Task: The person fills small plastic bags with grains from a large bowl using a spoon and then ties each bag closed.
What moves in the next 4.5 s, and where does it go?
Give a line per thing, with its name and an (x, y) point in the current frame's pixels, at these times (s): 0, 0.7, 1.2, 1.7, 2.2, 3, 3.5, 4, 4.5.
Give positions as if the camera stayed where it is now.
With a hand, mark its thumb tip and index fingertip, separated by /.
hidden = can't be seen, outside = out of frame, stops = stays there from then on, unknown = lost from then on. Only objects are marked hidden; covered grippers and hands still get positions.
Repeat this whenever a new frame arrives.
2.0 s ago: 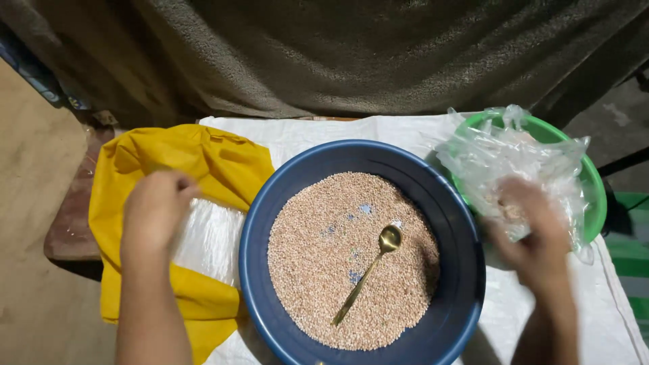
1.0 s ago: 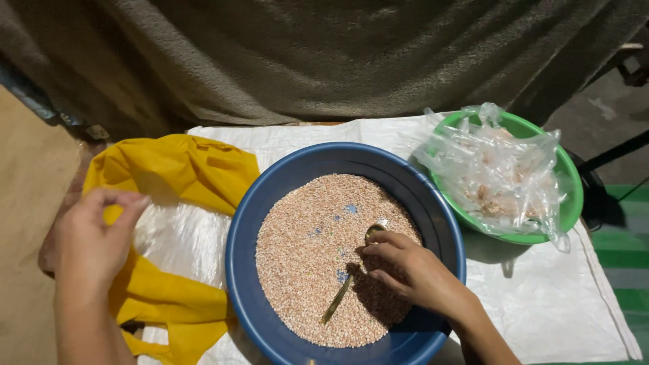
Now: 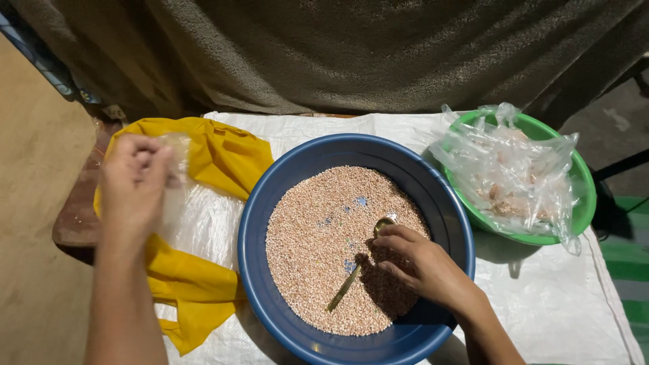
gold long-handled spoon: (360, 265) (360, 265) (360, 265) (360, 265) (368, 261) (366, 174) (425, 145) (458, 130) (462, 114)
small clear plastic bag: (172, 177) (344, 175) (350, 202) (363, 169) (332, 182) (318, 162) (326, 177) (350, 174) (354, 174)
left hand: (169, 149)/(162, 150) (349, 197)/(351, 161) (340, 155)/(352, 146) (364, 147)/(368, 144) (347, 149)/(337, 148) (334, 134)/(318, 129) (351, 156)/(339, 148) (353, 172)/(350, 171) (352, 175)/(349, 171)
right hand: (380, 265)/(371, 246) (416, 139)/(409, 139) (362, 187)/(358, 177) (360, 187)/(363, 199) (342, 289)/(357, 287) (391, 155)/(380, 160) (480, 129)/(460, 128) (524, 99)/(503, 102) (519, 76)/(490, 89)

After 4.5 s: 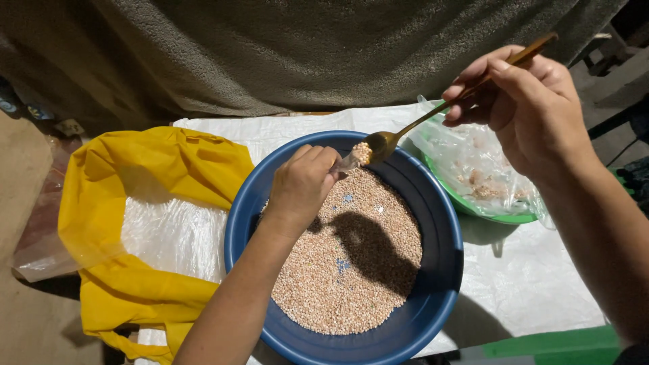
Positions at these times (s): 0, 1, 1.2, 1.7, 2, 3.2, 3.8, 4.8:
gold long-handled spoon: (444, 105) (378, 214) (437, 145) (440, 103) (452, 95) (341, 262) stops
small clear plastic bag: (337, 172) (330, 169) (332, 170) (337, 170) (336, 167) (344, 178) (387, 137) (379, 165)
left hand: (335, 173)/(332, 170) (337, 171)/(337, 162) (333, 171)/(335, 162) (335, 170)/(337, 161) (332, 169)/(334, 157) (356, 174)/(356, 146) (361, 192)/(374, 196) (356, 172)/(362, 195)
right hand: (493, 63)/(466, 78) (408, 173)/(393, 184) (485, 106)/(465, 112) (487, 60)/(467, 71) (494, 51)/(471, 64) (337, 157)/(344, 149) (440, 53)/(452, 60) (445, 83)/(444, 87)

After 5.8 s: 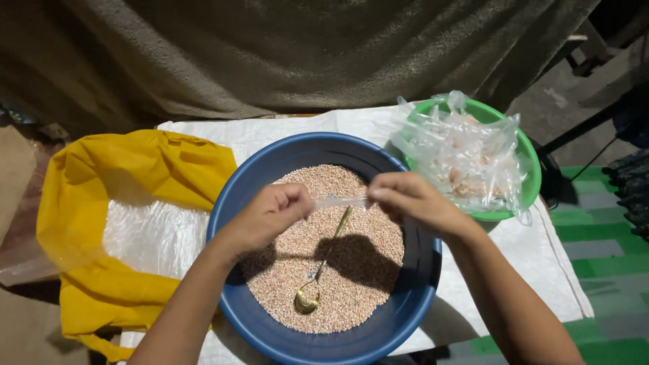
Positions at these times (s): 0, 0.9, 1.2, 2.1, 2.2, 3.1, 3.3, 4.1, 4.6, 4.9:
small clear plastic bag: (333, 203) (325, 158) (310, 137) (318, 141) (317, 143) (503, 175) stops
small clear plastic bag: hidden hidden hidden hidden hidden hidden hidden (56, 251) (261, 170) (319, 165)
empty clear plastic bag: (49, 263) (49, 263) (49, 263) (49, 263) (49, 263) (49, 263) (49, 263) (27, 268) (57, 274) (57, 274)
left hand: (313, 202)/(309, 219) (333, 139)/(322, 129) (309, 133)/(306, 129) (314, 131)/(324, 148) (320, 138)/(329, 145) (206, 169)/(206, 166) (156, 216)/(150, 212) (119, 191)/(120, 211) (261, 153)/(261, 152) (329, 165)/(324, 170)
right hand: (373, 189)/(371, 204) (358, 120)/(354, 126) (304, 162)/(306, 142) (313, 150)/(316, 145) (320, 150)/(318, 142) (494, 170)/(501, 152) (384, 237)/(383, 215) (370, 244)/(365, 228) (334, 218)/(319, 194) (352, 137)/(346, 136)

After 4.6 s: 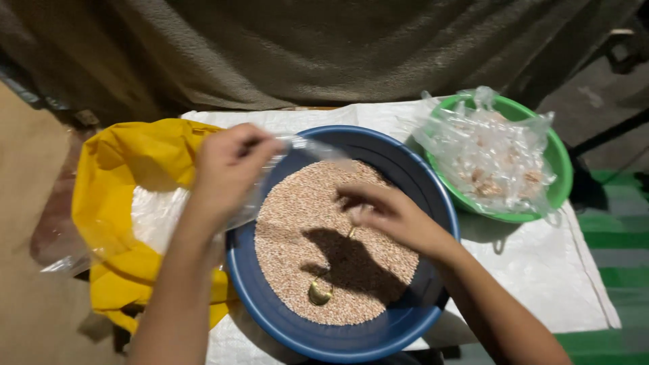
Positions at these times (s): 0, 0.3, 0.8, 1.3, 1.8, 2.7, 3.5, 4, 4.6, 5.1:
gold long-handled spoon: (338, 258) (338, 258) (338, 258) (344, 255) (345, 251) (384, 208) (421, 113) (411, 109) (411, 105) (423, 131)
small clear plastic bag: (279, 162) (336, 159) (335, 191) (310, 190) (308, 186) (318, 194) (324, 198) (327, 199) (327, 201) (319, 198)
left hand: (280, 144)/(280, 144) (347, 159)/(342, 164) (349, 145)/(346, 145) (324, 144)/(308, 139) (311, 134)/(302, 125) (332, 165)/(327, 153) (341, 172)/(334, 152) (343, 174)/(338, 152) (339, 172)/(339, 151) (338, 157)/(328, 153)
right hand: (350, 213)/(335, 188) (372, 131)/(365, 131) (330, 174)/(333, 169) (375, 226)/(373, 221) (368, 229)/(361, 225) (418, 201)/(408, 198) (468, 105)/(454, 106) (463, 100)/(448, 98) (460, 97)/(446, 90) (468, 127)/(457, 120)

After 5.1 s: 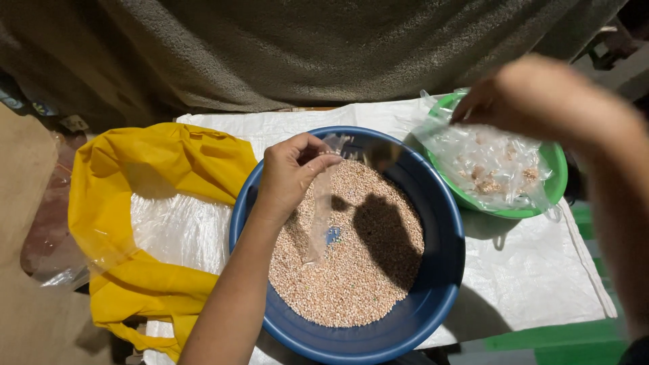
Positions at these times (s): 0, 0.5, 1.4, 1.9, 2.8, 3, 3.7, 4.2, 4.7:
gold long-handled spoon: (426, 132) (372, 246) (420, 123) (428, 141) (362, 267) stops
small clear plastic bag: (321, 201) (316, 204) (320, 210) (321, 202) (349, 151) (340, 166) (366, 120) (353, 118) (369, 125)
left hand: (340, 159)/(330, 155) (344, 161)/(338, 150) (347, 177)/(345, 161) (339, 166)/(338, 148) (353, 175)/(347, 161) (355, 165)/(353, 143) (362, 159)/(371, 173) (346, 148)/(355, 163) (360, 164)/(363, 183)
right hand: (468, 126)/(456, 119) (388, 234)/(386, 232) (462, 115)/(451, 113) (474, 135)/(468, 130) (366, 118)/(368, 117) (349, 134)/(351, 134) (412, 13)/(433, 16) (339, 144)/(322, 121) (378, 33)/(384, 67)

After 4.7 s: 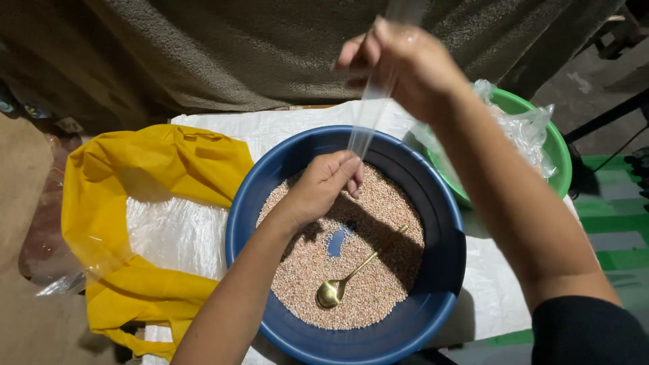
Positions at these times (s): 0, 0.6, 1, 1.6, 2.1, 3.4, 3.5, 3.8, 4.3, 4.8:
small clear plastic bag: (367, 122) (362, 125) (368, 140) (351, 129) (333, 149) (331, 126) (334, 132) (333, 132) (343, 134) (538, 166)
left hand: (359, 162)/(362, 181) (371, 180)/(359, 178) (367, 193)/(335, 181) (330, 132)/(327, 135) (355, 136)/(343, 141) (327, 124)/(325, 126) (337, 129)/(333, 131) (330, 121)/(334, 133) (335, 127)/(338, 126) (331, 126)/(331, 123)
right hand: (375, 27)/(381, 62) (389, 7)/(366, 73) (397, 22)/(362, 81) (396, 84)/(386, 117) (352, 130)/(352, 132) (333, 138)/(330, 137) (338, 130)/(337, 130) (331, 135)/(332, 129) (352, 130)/(348, 127) (559, 144)/(552, 143)

